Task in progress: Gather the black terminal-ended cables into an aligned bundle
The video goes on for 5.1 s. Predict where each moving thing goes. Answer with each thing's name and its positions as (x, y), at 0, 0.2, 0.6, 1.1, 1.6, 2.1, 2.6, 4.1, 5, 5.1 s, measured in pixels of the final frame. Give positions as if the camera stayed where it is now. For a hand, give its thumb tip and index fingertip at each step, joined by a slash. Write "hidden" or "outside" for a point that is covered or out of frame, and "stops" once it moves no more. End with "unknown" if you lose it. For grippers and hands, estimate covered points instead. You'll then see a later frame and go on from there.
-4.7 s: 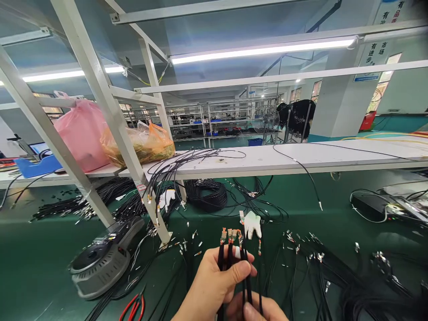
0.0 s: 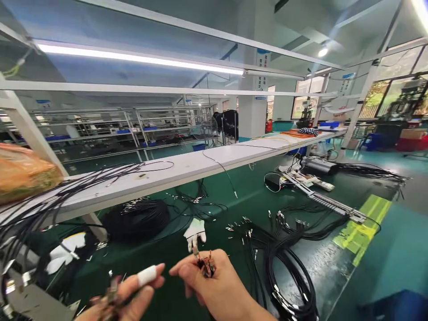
bundle of black cables with metal terminals: (206, 272) (198, 261) (210, 212) (254, 211) (237, 217) (234, 227) (251, 213) (266, 206) (250, 218) (250, 222)
right hand: (175, 266)/(168, 282) (175, 237)/(165, 242) (240, 257)/(235, 258) (245, 225)/(250, 241) (227, 233)/(225, 239) (210, 246)/(210, 244) (246, 187)/(240, 209) (253, 203)/(254, 205) (239, 239)/(235, 224) (237, 230)/(236, 228)

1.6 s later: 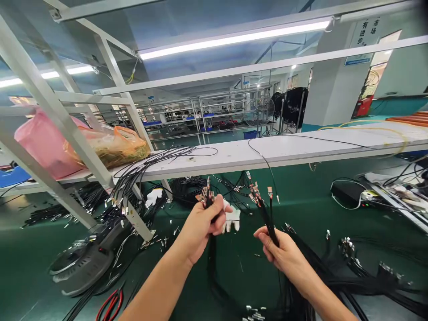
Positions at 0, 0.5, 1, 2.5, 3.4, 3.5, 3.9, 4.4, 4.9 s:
bundle of black cables with metal terminals: (269, 227) (260, 239) (290, 229) (316, 233) (285, 236) (285, 240) (298, 242) (244, 216) (257, 232)
left hand: (226, 195)/(233, 214) (292, 175)/(292, 187) (300, 289)/(298, 286) (293, 251)/(292, 258) (304, 285)/(303, 272) (311, 290)/(308, 268) (233, 213)/(239, 216) (266, 220)/(268, 220) (282, 248)/(278, 268)
right hand: (254, 236)/(252, 240) (231, 244)/(233, 240) (290, 196)/(275, 219) (294, 222)/(295, 223) (263, 255)/(264, 235) (265, 243)/(264, 239) (278, 247)/(275, 247) (283, 244)/(277, 259) (295, 209)/(280, 208)

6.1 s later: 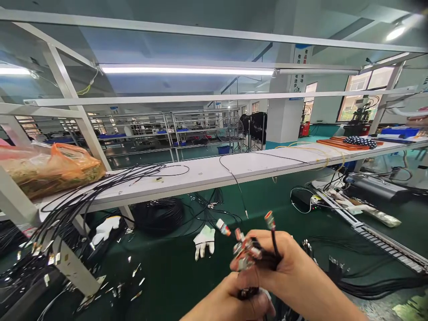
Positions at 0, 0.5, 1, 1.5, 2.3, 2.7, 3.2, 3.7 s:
bundle of black cables with metal terminals: (255, 263) (253, 263) (257, 267) (259, 271) (248, 282) (251, 280) (247, 295) (249, 311)
left hand: (274, 300)/(272, 313) (268, 296)/(263, 317) (264, 312)/(241, 308) (266, 303)/(250, 316) (264, 270)/(284, 255) (249, 263)/(258, 244) (258, 290)/(274, 276) (258, 281)/(272, 270)
right hand: (241, 275)/(240, 278) (242, 277)/(249, 267) (244, 280)/(248, 282) (247, 282)/(250, 287) unknown

